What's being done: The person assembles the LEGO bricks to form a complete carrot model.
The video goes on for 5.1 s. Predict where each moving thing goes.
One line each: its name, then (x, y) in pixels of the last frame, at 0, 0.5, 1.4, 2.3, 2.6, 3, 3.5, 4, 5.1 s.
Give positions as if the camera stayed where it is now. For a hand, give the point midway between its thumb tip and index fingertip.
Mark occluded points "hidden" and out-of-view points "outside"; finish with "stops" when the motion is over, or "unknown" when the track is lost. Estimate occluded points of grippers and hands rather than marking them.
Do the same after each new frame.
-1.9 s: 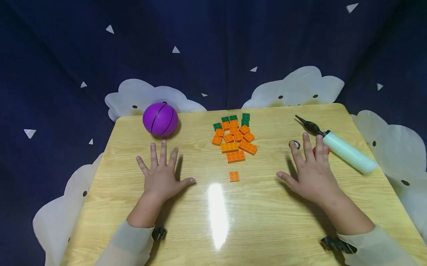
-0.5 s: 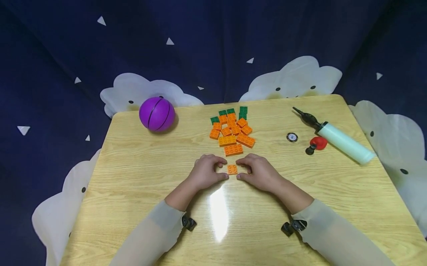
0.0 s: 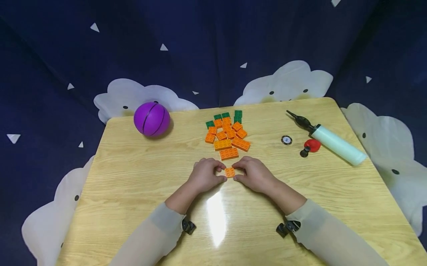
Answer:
long orange brick: (229, 154) (229, 154) (229, 153) (232, 156) (230, 160) (230, 164) (231, 168) stops
left hand: (228, 174) (229, 172) (229, 172) (225, 168) (223, 165) (225, 165) (227, 169) stops
right hand: (235, 171) (236, 170) (235, 152) (239, 155) (238, 159) (237, 163) (238, 166) (239, 167) (245, 156)

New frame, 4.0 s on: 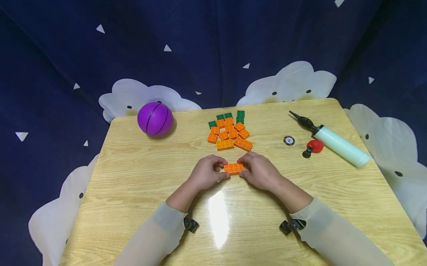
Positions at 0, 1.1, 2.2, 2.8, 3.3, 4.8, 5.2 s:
long orange brick: (243, 145) (243, 145) (243, 144) (245, 147) (244, 152) (243, 165) (243, 165)
right hand: (241, 167) (247, 156) (247, 144) (248, 146) (246, 150) (244, 164) (245, 164)

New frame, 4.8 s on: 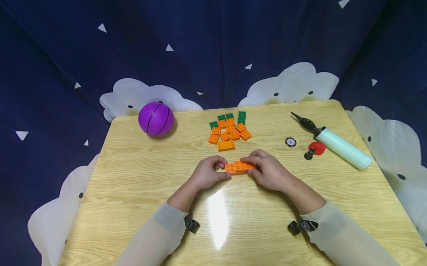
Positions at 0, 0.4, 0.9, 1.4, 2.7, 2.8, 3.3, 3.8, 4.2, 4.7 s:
long yellow-orange brick: (226, 146) (226, 146) (226, 146) (226, 146) (225, 146) (226, 146) (223, 150) (221, 156) (220, 158) (223, 163)
left hand: (231, 170) (231, 170) (229, 170) (222, 158) (224, 147) (223, 148) (221, 151) (219, 157) (218, 159) (221, 163)

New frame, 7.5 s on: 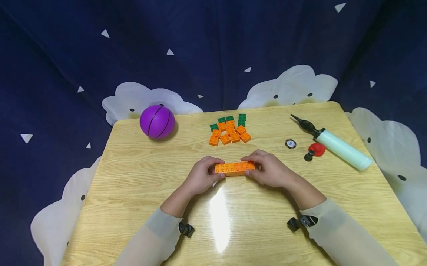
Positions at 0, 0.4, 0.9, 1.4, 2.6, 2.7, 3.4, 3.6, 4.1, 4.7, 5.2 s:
small orange square brick: (246, 137) (246, 137) (246, 137) (245, 137) (248, 141) (248, 142) (250, 150) (250, 152) (250, 159) (250, 164) (250, 165)
right hand: (245, 166) (246, 155) (248, 144) (246, 138) (250, 140) (250, 141) (251, 149) (251, 152) (251, 158) (251, 163) (251, 164)

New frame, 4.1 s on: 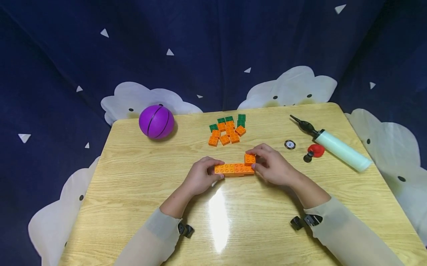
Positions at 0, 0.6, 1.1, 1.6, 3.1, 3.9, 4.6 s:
right hand: (251, 159) (251, 164) (251, 165) (251, 165) (249, 159) (244, 147) (240, 142)

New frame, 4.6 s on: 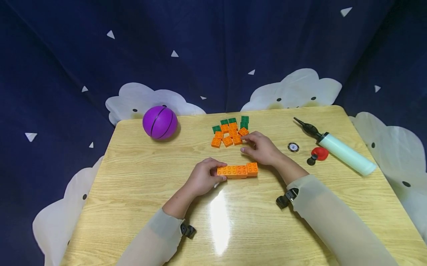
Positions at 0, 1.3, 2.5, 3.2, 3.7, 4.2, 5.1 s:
small orange square brick: (238, 140) (243, 147) (244, 154) (241, 161) (242, 167) stops
right hand: (243, 143) (246, 149) (246, 154) (243, 161) (243, 166) (243, 168) (243, 169)

